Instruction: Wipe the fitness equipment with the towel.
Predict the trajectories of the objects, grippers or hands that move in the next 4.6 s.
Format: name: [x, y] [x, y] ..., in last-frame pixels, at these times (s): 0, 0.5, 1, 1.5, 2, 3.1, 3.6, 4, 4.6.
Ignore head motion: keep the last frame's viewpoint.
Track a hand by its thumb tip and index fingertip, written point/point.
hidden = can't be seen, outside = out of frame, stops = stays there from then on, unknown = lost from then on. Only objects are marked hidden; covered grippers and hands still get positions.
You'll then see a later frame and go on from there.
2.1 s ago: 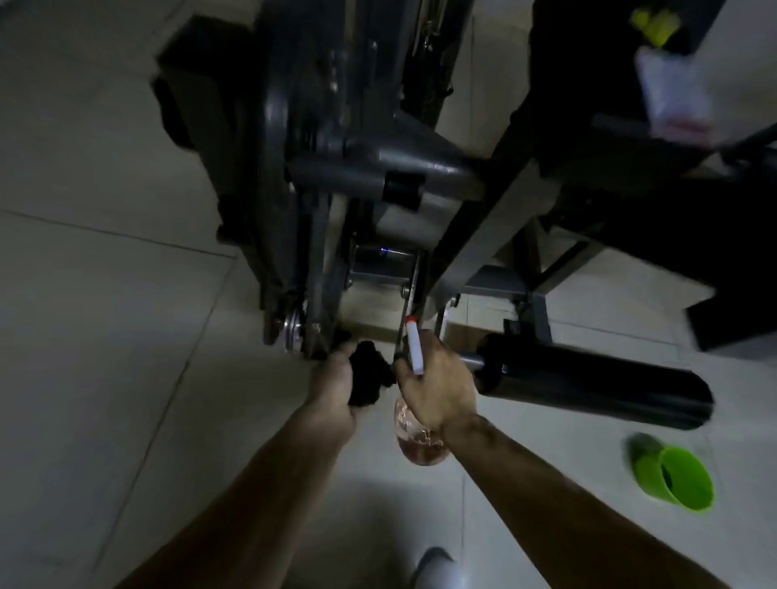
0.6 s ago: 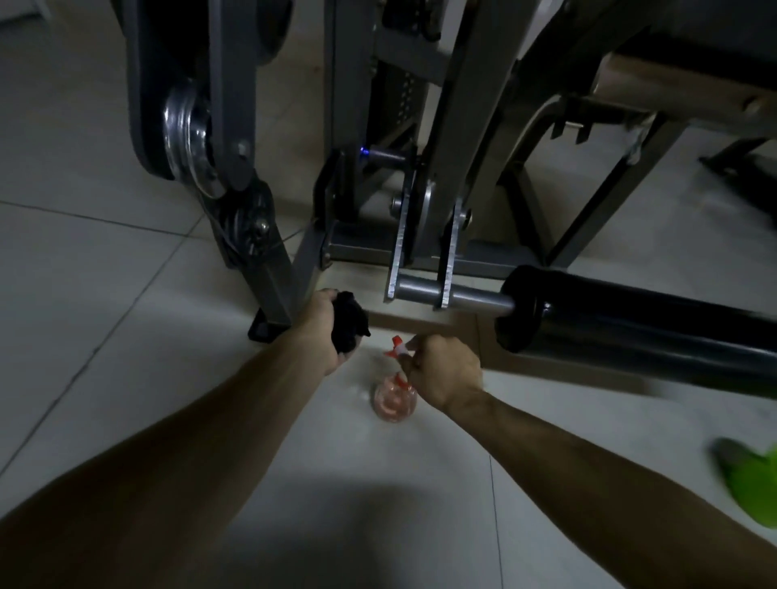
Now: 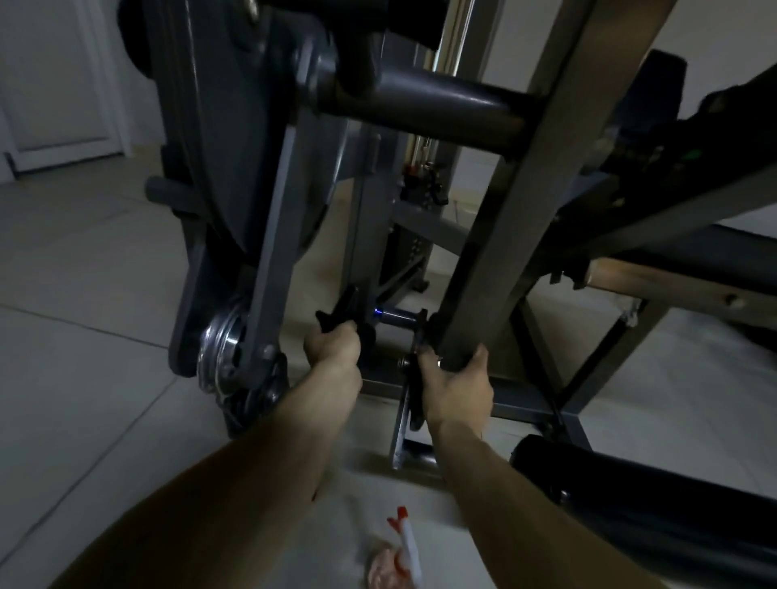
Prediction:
black towel: [344, 316] [373, 301] [398, 301] [370, 322] [383, 322] [372, 309] [360, 347] [380, 336] [376, 299]
left hand: [353, 323]/[336, 323] [376, 308]/[374, 307] [390, 324]/[395, 302] [360, 305]/[365, 309] [372, 323]/[376, 309] [377, 308]/[379, 309] [360, 350]/[360, 339] [369, 317]/[385, 321] [373, 302]/[384, 297]

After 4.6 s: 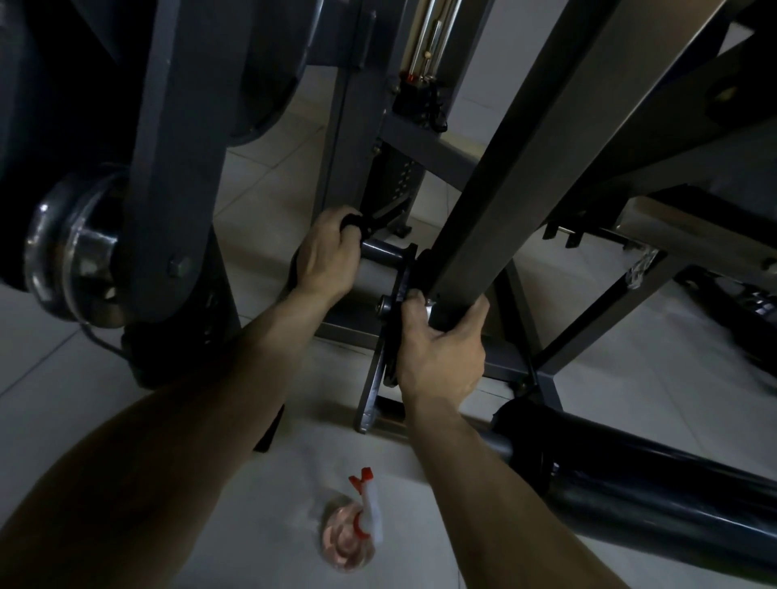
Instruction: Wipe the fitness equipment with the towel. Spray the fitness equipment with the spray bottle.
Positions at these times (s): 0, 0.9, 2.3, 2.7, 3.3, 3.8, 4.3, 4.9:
black towel: [354, 226] [333, 386] hidden hidden hidden outside outside hidden
left hand: [350, 229]/[364, 225] [317, 360]/[328, 365] unknown
right hand: [414, 295]/[457, 288] [411, 311]/[450, 304] unknown

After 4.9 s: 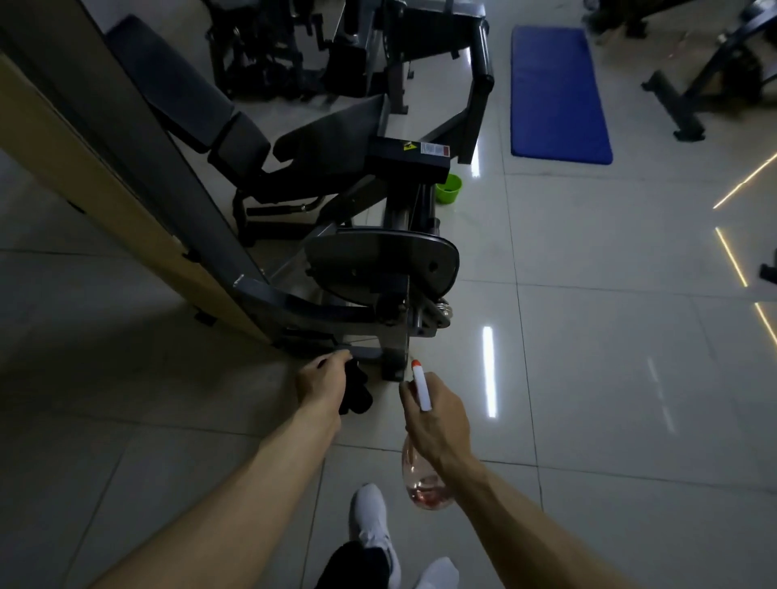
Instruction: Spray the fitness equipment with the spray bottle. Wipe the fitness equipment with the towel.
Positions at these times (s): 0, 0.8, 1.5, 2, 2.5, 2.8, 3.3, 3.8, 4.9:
pink spray bottle with white and red trigger head: [425, 468] [324, 300] [325, 299] stops
black towel: [354, 387] [284, 322] [303, 328] [396, 340] [405, 317] [406, 310] [402, 325] [392, 336] [373, 338]
left hand: [346, 353]/[350, 357] [279, 298]/[286, 306] [303, 310]/[307, 318] [391, 303]/[409, 331] [393, 307]/[390, 302] [393, 306]/[392, 300] [401, 303]/[396, 302] [401, 301]/[393, 302] [367, 322]/[372, 313]
right hand: [402, 383]/[409, 396] [318, 285]/[325, 282] [317, 291]/[330, 277] [397, 338]/[402, 322] [412, 313]/[413, 311] [410, 308]/[411, 304] [409, 322]/[401, 321] [398, 330]/[394, 324] [367, 329]/[361, 327]

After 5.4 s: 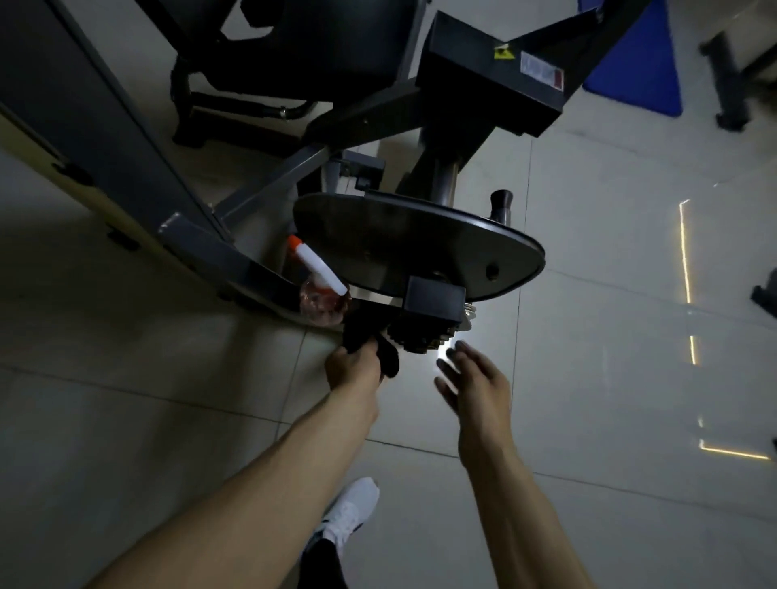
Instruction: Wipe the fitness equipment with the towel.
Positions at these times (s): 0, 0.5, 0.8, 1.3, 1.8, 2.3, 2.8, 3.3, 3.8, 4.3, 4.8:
black towel: [370, 336] [394, 322] [403, 329] [416, 328] [469, 344] [445, 354] [437, 353] [429, 359] [397, 346] [408, 365] [378, 364]
left hand: [376, 342]/[375, 344] [390, 335]/[389, 330] [407, 338]/[408, 328] [420, 335]/[412, 327] [502, 356]/[495, 348] [402, 335]/[405, 326] [407, 333]/[405, 322] [401, 332]/[398, 324] [371, 351]/[393, 332] [365, 355]/[382, 338] [356, 349]/[372, 330]
right hand: [458, 353]/[449, 342] [459, 328]/[446, 325] [457, 331]/[445, 326] [480, 344]/[466, 340] [490, 391]/[471, 386] [443, 347]/[439, 346] [439, 347]/[437, 346] [428, 351]/[425, 347] [402, 366]/[411, 338] [416, 375]/[431, 345] [377, 370]/[378, 347]

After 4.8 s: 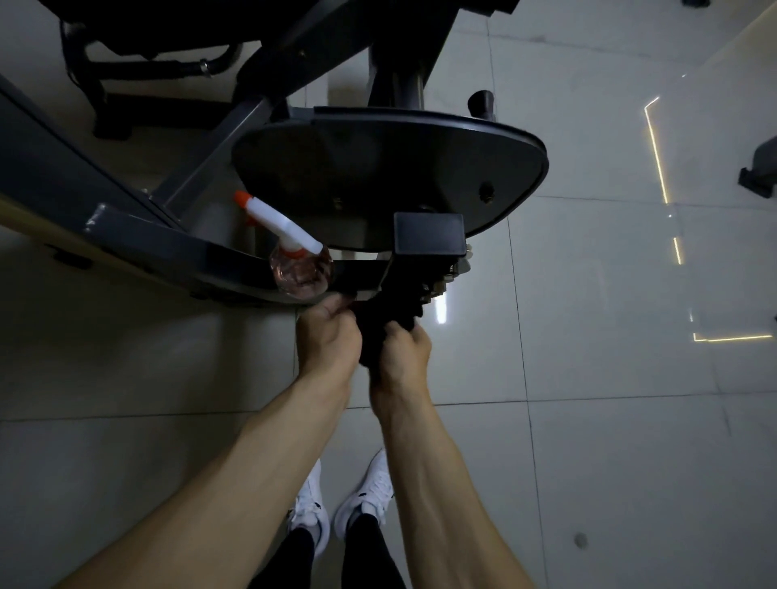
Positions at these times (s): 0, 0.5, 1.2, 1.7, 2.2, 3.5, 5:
black towel: [379, 325] [367, 322] [404, 322] [387, 322] [385, 319] [410, 301] [280, 231]
left hand: [350, 314]/[364, 289] [333, 313]/[339, 290] [370, 321]/[375, 312] [355, 316]/[358, 308] [369, 301]/[375, 290] [339, 312]/[344, 299] [253, 108]/[274, 144]
right hand: [379, 332]/[375, 307] [372, 299]/[357, 291] [422, 309]/[426, 314] [408, 298]/[417, 296] [415, 303]/[421, 300] [417, 302]/[401, 286] [273, 174]/[242, 185]

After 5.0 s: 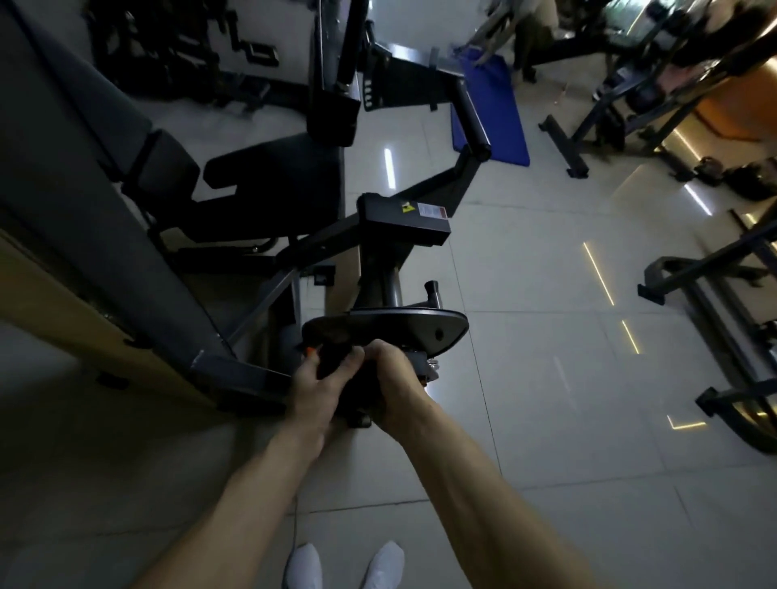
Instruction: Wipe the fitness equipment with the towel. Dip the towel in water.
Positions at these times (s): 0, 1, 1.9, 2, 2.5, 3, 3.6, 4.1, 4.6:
pink spray bottle with white and red trigger head: [311, 355] [362, 349] [592, 161] [580, 140] [520, 92] [459, 79] [399, 99] [389, 153] [366, 212]
black towel: [356, 379] [340, 301] [605, 127] [595, 106] [529, 63] [460, 63] [425, 70] [417, 135] [401, 191]
left hand: [355, 346]/[351, 346] [329, 255]/[355, 278] [604, 112]/[617, 110] [593, 86]/[605, 93] [522, 53]/[534, 48] [454, 56]/[459, 55] [425, 75]/[429, 63] [417, 132]/[413, 134] [406, 186]/[406, 187]
right hand: [354, 360]/[339, 361] [375, 302]/[384, 315] [656, 94]/[656, 84] [637, 75]/[641, 66] [555, 23]/[554, 23] [479, 18]/[476, 19] [417, 60]/[410, 58] [397, 122]/[391, 124] [376, 190]/[371, 194]

